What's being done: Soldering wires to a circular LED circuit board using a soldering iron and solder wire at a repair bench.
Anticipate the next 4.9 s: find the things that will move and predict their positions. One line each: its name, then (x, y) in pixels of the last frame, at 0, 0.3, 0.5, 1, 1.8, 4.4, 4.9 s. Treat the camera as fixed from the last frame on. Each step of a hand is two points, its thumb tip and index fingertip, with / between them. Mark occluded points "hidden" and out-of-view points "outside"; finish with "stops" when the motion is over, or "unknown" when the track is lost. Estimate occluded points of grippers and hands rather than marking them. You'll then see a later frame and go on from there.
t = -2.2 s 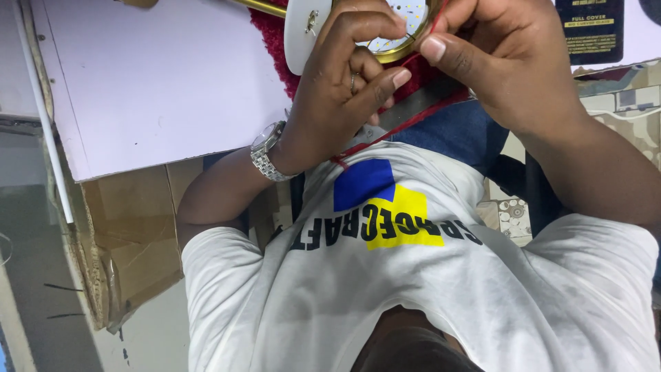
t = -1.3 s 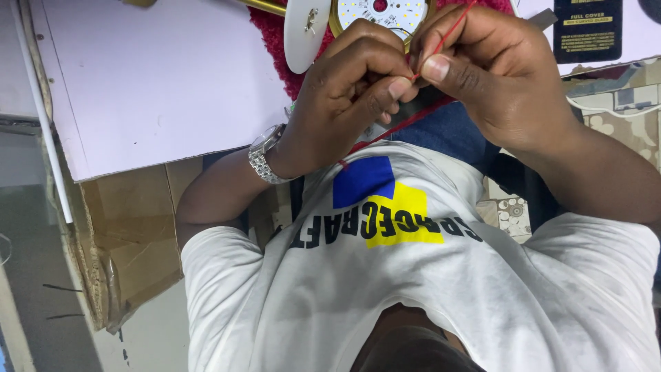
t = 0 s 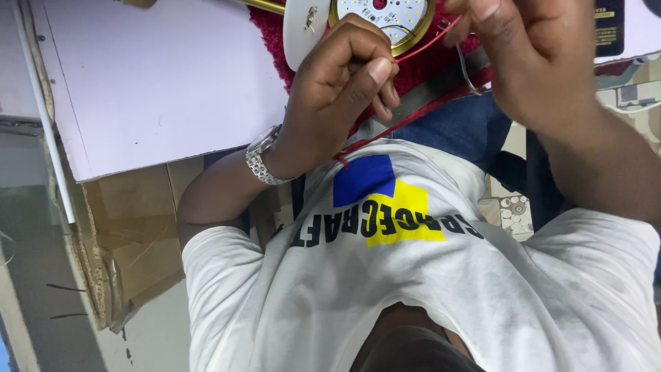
red insulated wire: (427, 45) (369, 55) (348, 76) (385, 43) (399, 45) hidden (406, 63)
metal nail clipper: (467, 68) (445, 45) (425, 47) (422, 21) hidden hidden (423, 81)
left hand: (383, 62)/(390, 71) (339, 73)/(333, 75) (327, 78)/(323, 83) (367, 54)/(379, 51) (375, 53)/(396, 48) (391, 68)/(396, 46) (399, 70)/(402, 51)

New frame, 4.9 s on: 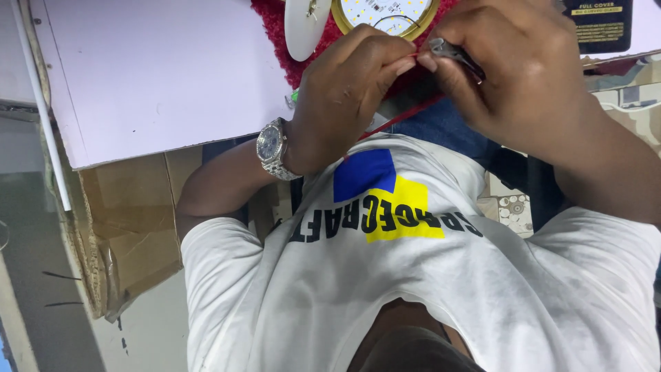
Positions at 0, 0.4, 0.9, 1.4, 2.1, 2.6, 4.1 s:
red insulated wire: (415, 55) (383, 58) (372, 61) (376, 65) (376, 79) (379, 87) (385, 85)
metal nail clipper: (456, 57) (523, 18) (427, 50) (423, 55) (418, 70) (421, 80) (418, 83)
left hand: (408, 62)/(411, 43) (383, 66)/(394, 54) (388, 61)/(392, 51) (392, 67)/(391, 63) (397, 78)/(396, 71) (401, 89)/(403, 79) (394, 86)/(396, 79)
right hand: (427, 48)/(444, 41) (473, 17)/(486, 20) (431, 61)/(421, 48) (426, 64)/(421, 50) (419, 81)/(423, 61) (421, 90)/(424, 68) (415, 96)/(422, 70)

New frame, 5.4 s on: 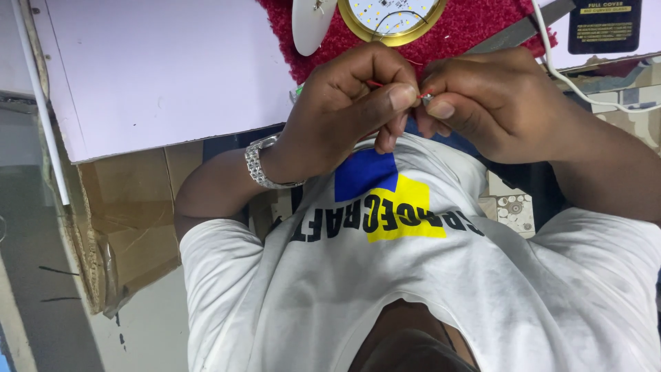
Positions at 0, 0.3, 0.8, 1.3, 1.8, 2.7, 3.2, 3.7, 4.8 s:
red insulated wire: (398, 91) (391, 99) (397, 80) (394, 85) (394, 89) (393, 94) (388, 68) (391, 70) hidden
metal nail clipper: (429, 99) (456, 87) (431, 78) (432, 90) (433, 97) (434, 106) (455, 79) (475, 53) hidden
left hand: (408, 93)/(408, 101) (404, 104)/(407, 109) (406, 82)/(408, 89) (408, 91)/(409, 94) (409, 97)/(411, 97) (412, 104)/(411, 104) (399, 73)/(401, 70) (403, 75)/(408, 67) (401, 52)/(408, 46)
right hand: (435, 104)/(426, 116) (461, 86)/(442, 115) (434, 90)/(425, 69) (434, 100)/(425, 69) (432, 112)/(435, 77) (425, 117)/(442, 90) outside/(489, 11) (461, 26)/(451, 5) (413, 38)/(430, 44)

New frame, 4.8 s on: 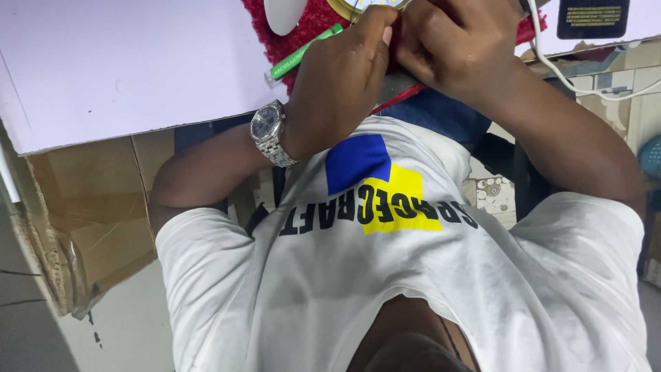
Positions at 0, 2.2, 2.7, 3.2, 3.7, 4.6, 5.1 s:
red insulated wire: hidden (389, 20) (371, 23) (394, 12) (381, 29) (390, 41) (393, 39)
metal nail clipper: hidden hidden hidden (420, 17) (416, 28) (416, 43) (424, 38)
left hand: (388, 34)/(396, 28) (402, 23)/(403, 13) (388, 26)/(389, 19) (388, 21)/(394, 13) (394, 29)/(399, 25) (399, 42)/(403, 44) (397, 41)/(401, 41)

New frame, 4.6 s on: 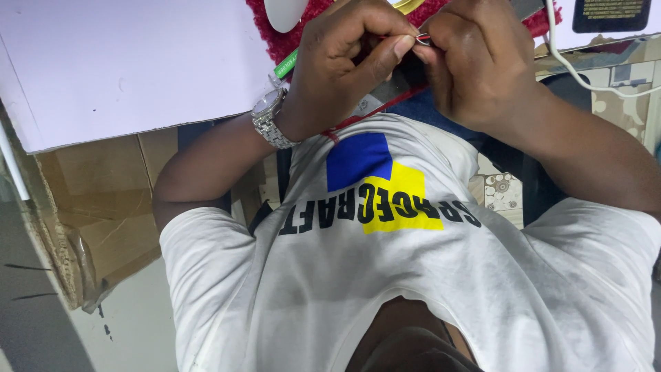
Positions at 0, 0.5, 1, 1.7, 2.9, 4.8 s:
red insulated wire: (398, 37) (401, 35) (408, 19) (423, 28) (415, 27) (428, 44)
metal nail clipper: (426, 39) (434, 33) (471, 30) hidden (475, 33) hidden
left hand: (407, 39)/(411, 41) (405, 38)/(409, 37) (403, 24)/(415, 21) (413, 39)/(420, 32) (404, 33)/(410, 32) (415, 48)/(418, 48)
right hand: (423, 49)/(432, 28) (430, 43)/(444, 37) (447, 20)/outside (432, 27)/(439, 22) (434, 24)/(440, 21) (431, 43)/(438, 41)

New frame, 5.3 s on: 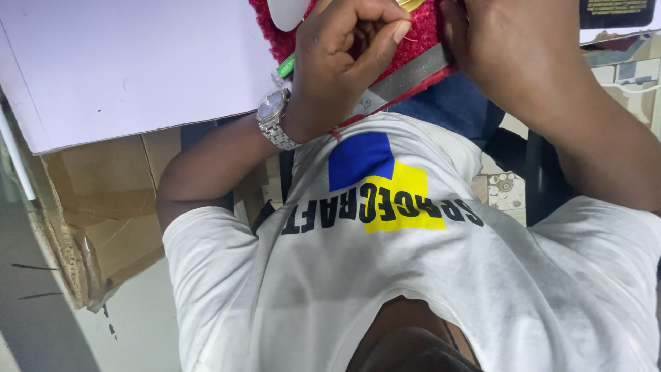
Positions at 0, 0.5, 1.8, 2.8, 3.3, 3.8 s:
metal nail clipper: hidden (423, 4) (424, 28) (439, 24) (442, 25) (445, 26)
left hand: (402, 24)/(404, 24) (399, 29)/(399, 28) (402, 34)/(402, 34) (401, 32)/(401, 29) (389, 20)/(401, 6) (396, 16)/(404, 9)

